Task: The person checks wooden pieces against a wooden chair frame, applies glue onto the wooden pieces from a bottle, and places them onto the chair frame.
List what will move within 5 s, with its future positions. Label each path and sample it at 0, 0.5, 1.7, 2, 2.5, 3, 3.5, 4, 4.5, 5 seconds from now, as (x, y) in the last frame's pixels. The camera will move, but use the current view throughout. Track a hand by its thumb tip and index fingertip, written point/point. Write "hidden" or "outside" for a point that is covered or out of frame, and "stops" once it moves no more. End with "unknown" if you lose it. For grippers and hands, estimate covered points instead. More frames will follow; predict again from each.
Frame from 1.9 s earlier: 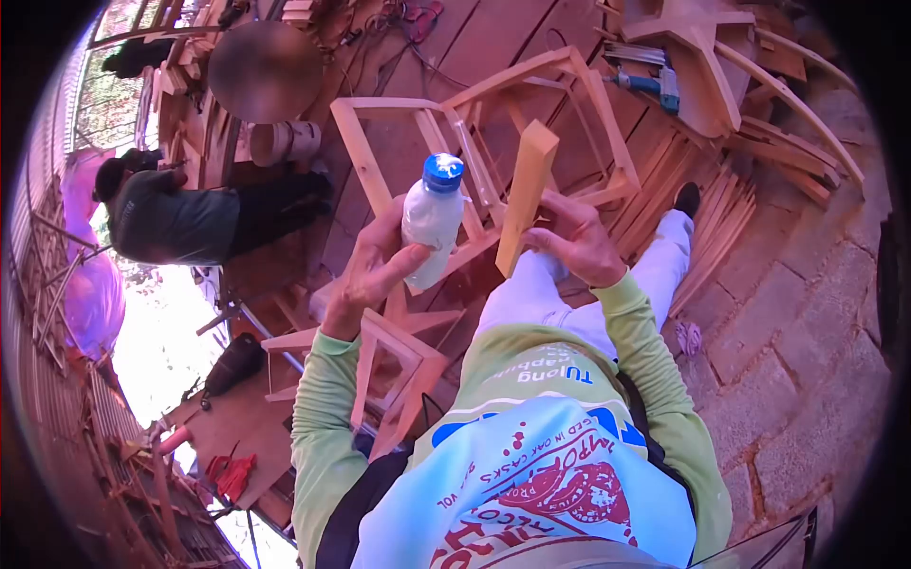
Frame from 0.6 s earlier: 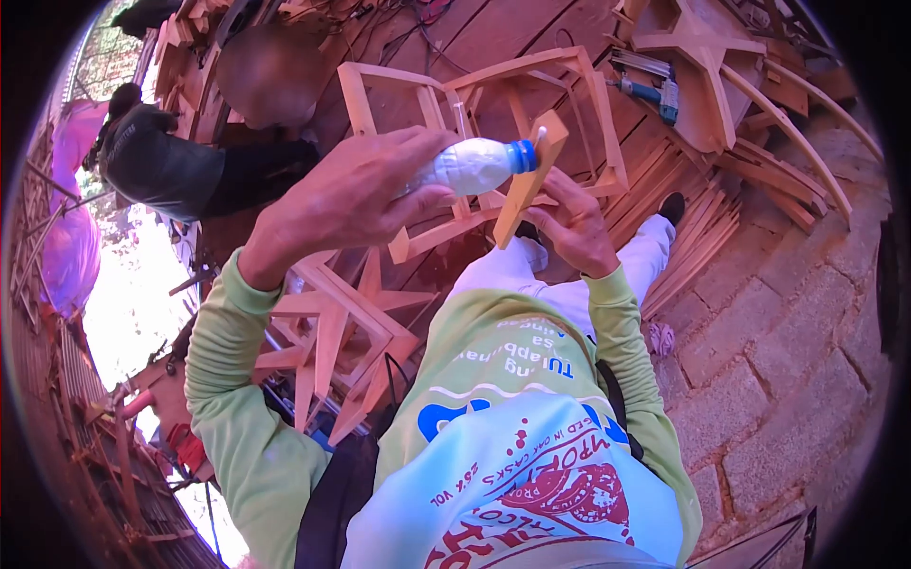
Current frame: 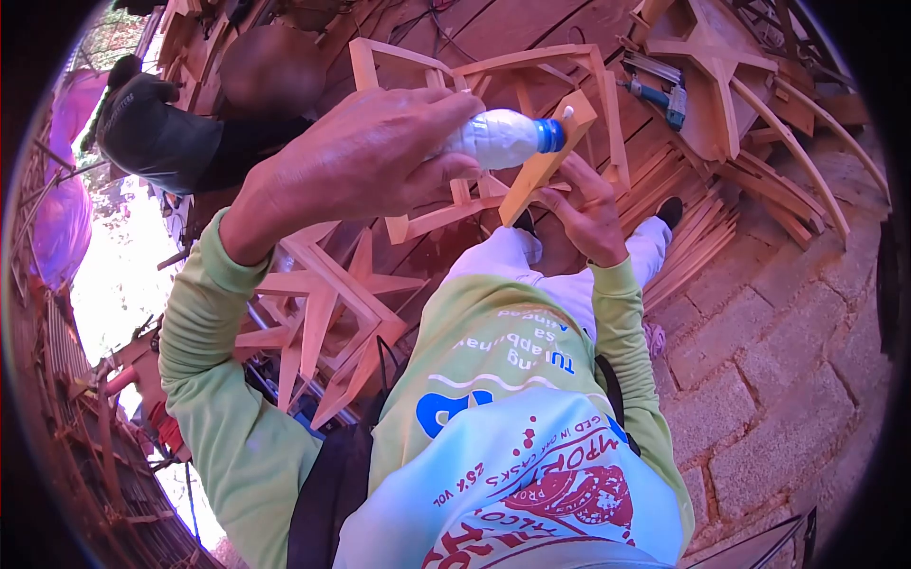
white glue bottle with blue cap: (492, 139) (490, 163) (472, 190) (471, 186) (473, 163) (476, 173) (462, 193) (480, 182) (470, 192) (472, 159)
short wooden strip: (548, 159) (556, 161) (644, 158) (637, 153) (634, 146) (620, 135) (625, 157) (621, 167) (624, 159) (618, 173)
left hand: (467, 170)/(474, 116) (463, 190)/(468, 144) (455, 214)/(465, 169) (454, 210)/(459, 168) (452, 192)/(461, 143) (459, 200)/(470, 153) (445, 218)/(455, 171) (461, 213)/(469, 163) (452, 218)/(462, 172) (458, 194)/(466, 136)
right hand: (542, 194)/(538, 161) (545, 194)/(544, 156) (633, 171)/(647, 125) (604, 174)/(618, 122) (635, 157)/(634, 121) (605, 156)/(607, 119) (636, 166)/(638, 132) (617, 175)/(618, 139) (615, 172)/(620, 135) (635, 178)/(632, 149)

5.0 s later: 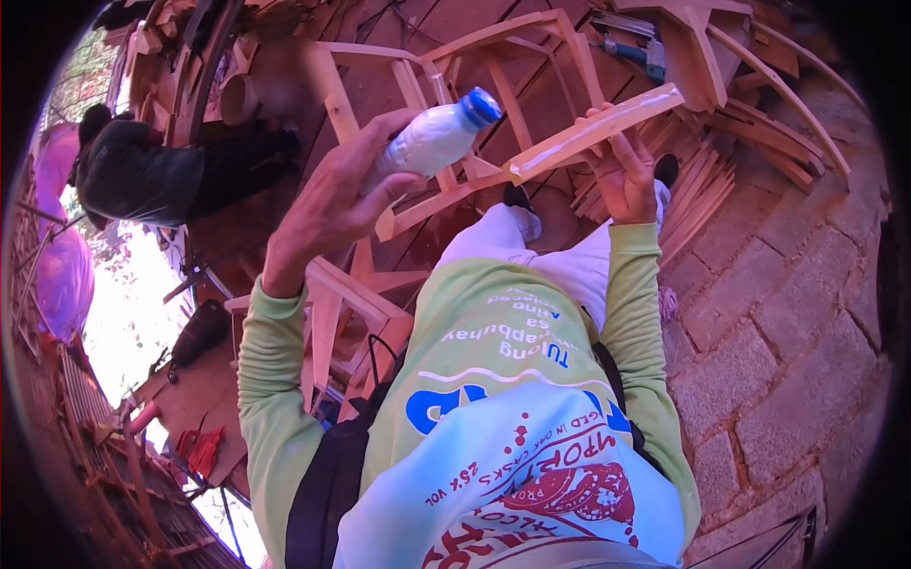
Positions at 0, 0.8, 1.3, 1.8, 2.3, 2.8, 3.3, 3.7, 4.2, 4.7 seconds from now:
white glue bottle with blue cap: (430, 141) (487, 133) (481, 136) (486, 133) (500, 107) (522, 67) (519, 81) (519, 89) (510, 123) (501, 148)
short wooden strip: (594, 131) (542, 170) (572, 189) stops
short reddish wooden strip: (587, 68) (587, 68) (587, 68) (579, 45) (603, 3) (635, 72) (630, 104) (632, 94) (625, 95) (633, 131)
left hand: (421, 181)/(420, 119) (500, 151)/(481, 122) (491, 153)/(471, 124) (499, 149)/(480, 119) (507, 137)/(493, 94) (500, 108)/(510, 35) (493, 117)/(511, 48) (488, 120)/(508, 53) (476, 151)/(491, 96) (472, 179)/(478, 125)
right hand: (617, 135)/(609, 106) (543, 173)/(543, 171) (558, 180)/(562, 178) (589, 86)/(602, 81) (577, 112)/(569, 85) (556, 155)/(548, 115) (557, 164)/(549, 124) stops

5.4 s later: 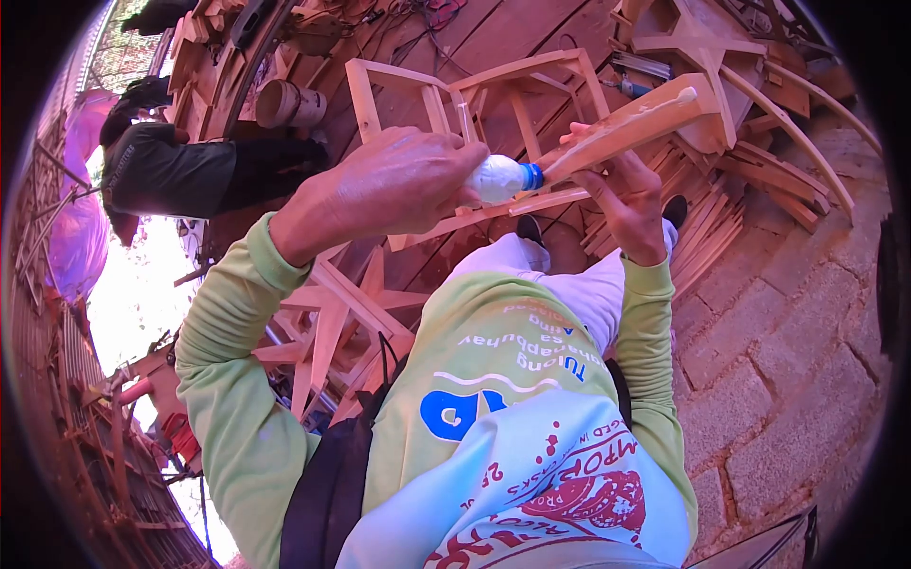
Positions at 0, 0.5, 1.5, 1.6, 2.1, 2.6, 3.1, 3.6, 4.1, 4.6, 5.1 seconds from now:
white glue bottle with blue cap: (491, 179) (482, 171) (463, 165) (465, 168) (486, 155) (504, 161) (540, 142) (549, 150) (543, 136) (516, 121) (517, 143)
short reddish wooden strip: (621, 132) (643, 128) (637, 134) (638, 135) (640, 136) (651, 138) (640, 138) (638, 146) (624, 145) (635, 128) (611, 129)
left hand: (469, 200)/(475, 164) (460, 191)/(471, 155) (443, 187)/(453, 138) (446, 191)/(455, 144) (461, 176)/(471, 126) (475, 182)/(491, 140) (508, 172)/(532, 109) (509, 175)/(537, 122) (524, 175)/(534, 109) (514, 140)/(504, 107) (520, 150)/(507, 140)
right hand: (580, 175)/(575, 131) (608, 160)/(609, 115) (627, 151)/(627, 115) (626, 151)/(625, 115) (613, 154)/(613, 121) (602, 162)/(603, 127) (592, 167)/(596, 128) (593, 175)/(599, 134) (608, 169)/(595, 132) (637, 144)/(630, 136) (619, 136)/(616, 133)

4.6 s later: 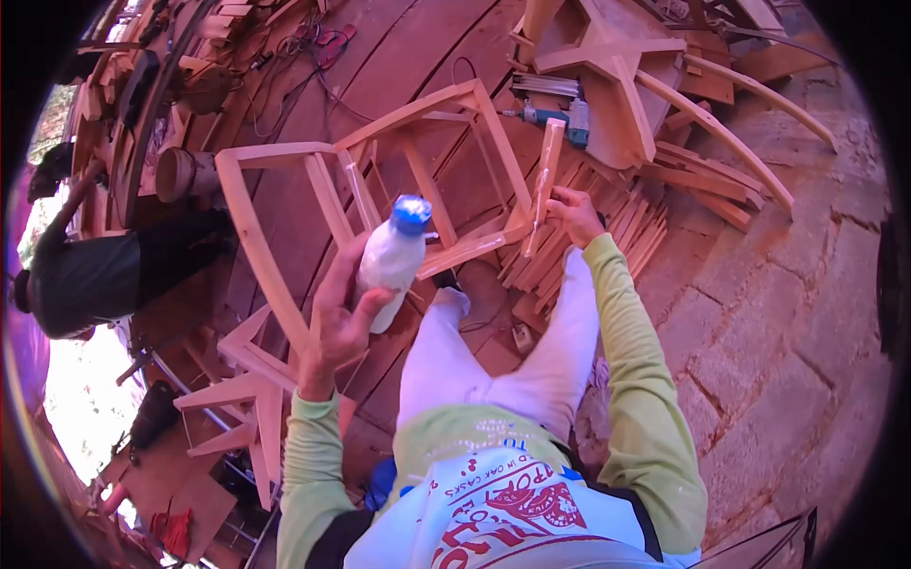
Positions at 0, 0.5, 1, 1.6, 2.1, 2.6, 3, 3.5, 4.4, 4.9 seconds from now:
white glue bottle with blue cap: (391, 260) (406, 239) (382, 242) (365, 274) (327, 252) (322, 288) (312, 308) (315, 324) (335, 349) (338, 351)
short reddish wooden strip: (542, 186) (516, 168) (494, 149) stops
short wooden strip with dark patch: (417, 108) (417, 108) (417, 108) (409, 106) (414, 183) (412, 241) (410, 252) (410, 263) (429, 265) (451, 271)
left hand: (391, 290)/(375, 240) (409, 254)/(395, 233) (388, 261)/(372, 238) (372, 285)/(355, 268) (332, 283)/(311, 238) (316, 336)/(304, 263) (303, 353)/(294, 276) (304, 365)/(298, 292) (319, 376)/(309, 337) (318, 379)/(316, 339)
right hand: (545, 200)/(536, 190) (525, 172)/(521, 168) (478, 123)/(472, 109) (419, 108)/(408, 102) (413, 199)/(397, 184) (427, 278)/(408, 243) (428, 289)/(410, 253) (428, 298)/(406, 265) (421, 313)/(395, 280) (432, 320)/(414, 272)

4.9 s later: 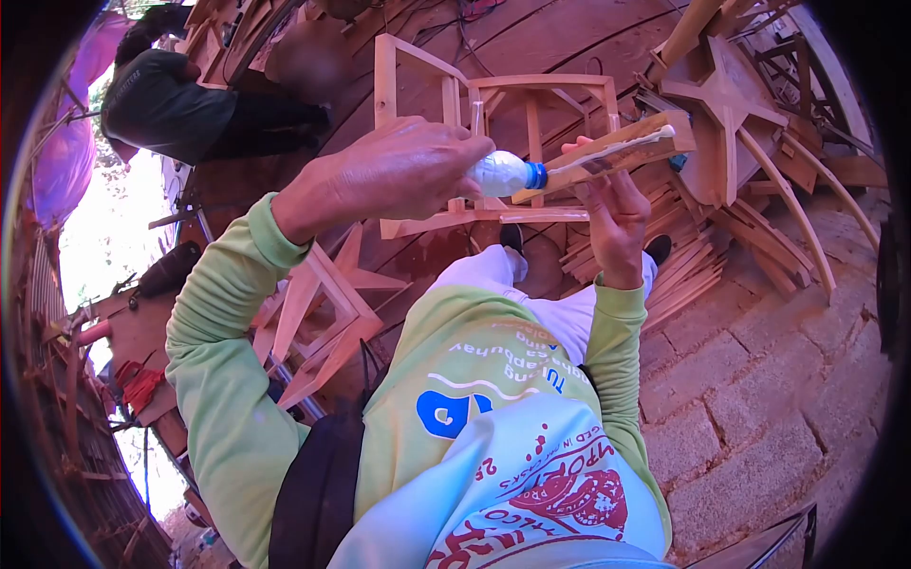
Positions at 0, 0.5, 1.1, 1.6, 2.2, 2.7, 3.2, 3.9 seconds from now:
white glue bottle with blue cap: (497, 174) (487, 180) (481, 178) (486, 176) (470, 150) (436, 156) (464, 191) (473, 180)
short wooden strip with dark patch: (604, 156) (638, 160) (642, 160) (640, 158) (611, 158) (566, 129) (537, 82) (538, 81)
left hand: (464, 192)/(481, 158) (466, 197)/(480, 164) (455, 195)/(474, 156) (459, 194)/(478, 153) (459, 175)/(464, 125) (437, 174)/(435, 141) (466, 200)/(461, 186) (476, 193)/(467, 175)
right hand: (580, 184)/(585, 140) (620, 180)/(630, 137) (641, 178)/(650, 135) (633, 174)/(641, 134) (623, 170)/(622, 139) (576, 132)/(574, 123) (540, 82)/(544, 79) (543, 85)/(546, 88)

